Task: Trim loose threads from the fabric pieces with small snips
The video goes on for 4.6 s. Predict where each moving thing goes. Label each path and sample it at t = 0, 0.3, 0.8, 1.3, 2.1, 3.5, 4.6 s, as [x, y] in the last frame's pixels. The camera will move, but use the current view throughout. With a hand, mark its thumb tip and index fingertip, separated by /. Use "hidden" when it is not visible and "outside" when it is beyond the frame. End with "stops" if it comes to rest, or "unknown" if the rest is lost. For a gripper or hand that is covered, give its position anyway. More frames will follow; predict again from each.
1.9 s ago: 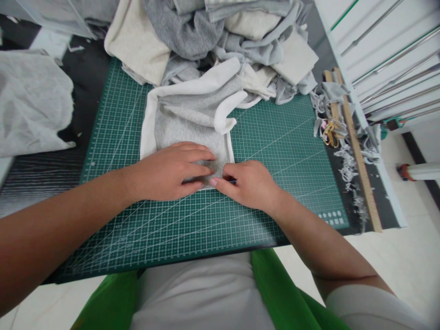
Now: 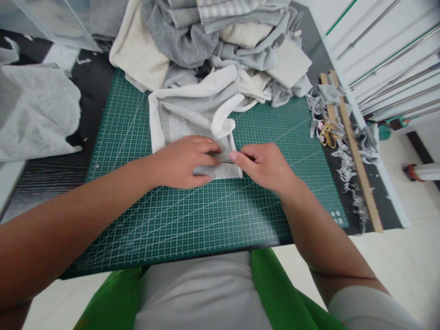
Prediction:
small blue thread snips: [230, 161] [218, 181] [219, 176] [219, 176] [218, 175] [213, 178] [212, 177]
left hand: [211, 177]/[220, 167] [210, 177]/[218, 169] [202, 177]/[209, 170] [203, 176]/[210, 169] [203, 177]/[208, 171] [203, 177]/[207, 172] [195, 174]/[207, 172]
right hand: [228, 153]/[250, 170] [216, 174]/[229, 187] [217, 169]/[236, 179] [217, 170]/[233, 178] [214, 171]/[230, 177] [211, 173]/[227, 176] [211, 170]/[224, 172]

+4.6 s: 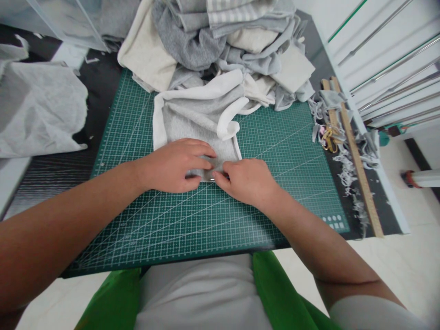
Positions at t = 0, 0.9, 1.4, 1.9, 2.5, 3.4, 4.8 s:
small blue thread snips: [214, 179] [211, 179] [214, 175] [213, 176] [213, 173] [213, 178] [231, 166]
right hand: [215, 171]/[226, 174] [212, 171]/[224, 173] [210, 171]/[223, 174] [210, 172]/[219, 173] [207, 172]/[218, 174] [207, 173]/[219, 175] [227, 166]/[241, 174]

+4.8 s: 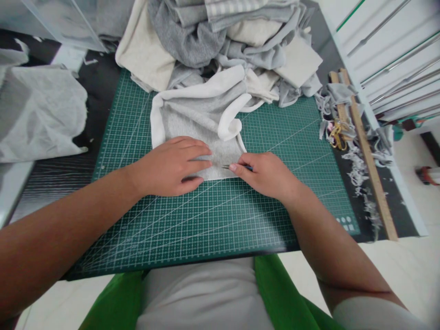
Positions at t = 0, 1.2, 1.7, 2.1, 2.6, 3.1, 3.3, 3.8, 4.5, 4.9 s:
small blue thread snips: [232, 167] [228, 157] [225, 162] [229, 163] [226, 165] [225, 164] [225, 164] [219, 166] stops
left hand: [202, 177]/[211, 166] [205, 167]/[214, 164] [204, 167]/[212, 166] [205, 163]/[212, 163] stops
right hand: [229, 166]/[243, 175] [228, 152]/[235, 165] [228, 157]/[244, 169] [230, 159]/[242, 170] [226, 160]/[233, 165] [226, 160]/[234, 165] [226, 160]/[233, 165] [220, 160]/[230, 162] stops

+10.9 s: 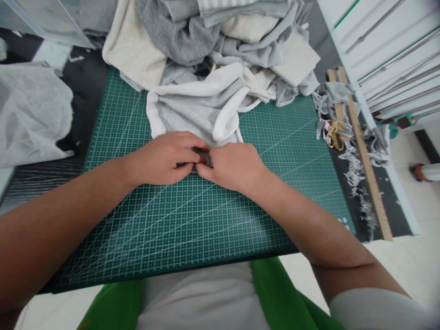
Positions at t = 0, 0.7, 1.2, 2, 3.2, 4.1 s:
left hand: [195, 163]/[203, 168] [193, 161]/[204, 166] [193, 165]/[203, 166] [195, 166]/[195, 174] [189, 168]/[183, 174] [181, 168]/[186, 170]
right hand: [198, 162]/[214, 164] [196, 162]/[213, 163] [200, 159]/[211, 162] [207, 159]/[217, 167] [207, 160]/[217, 167] [208, 186]/[214, 162]

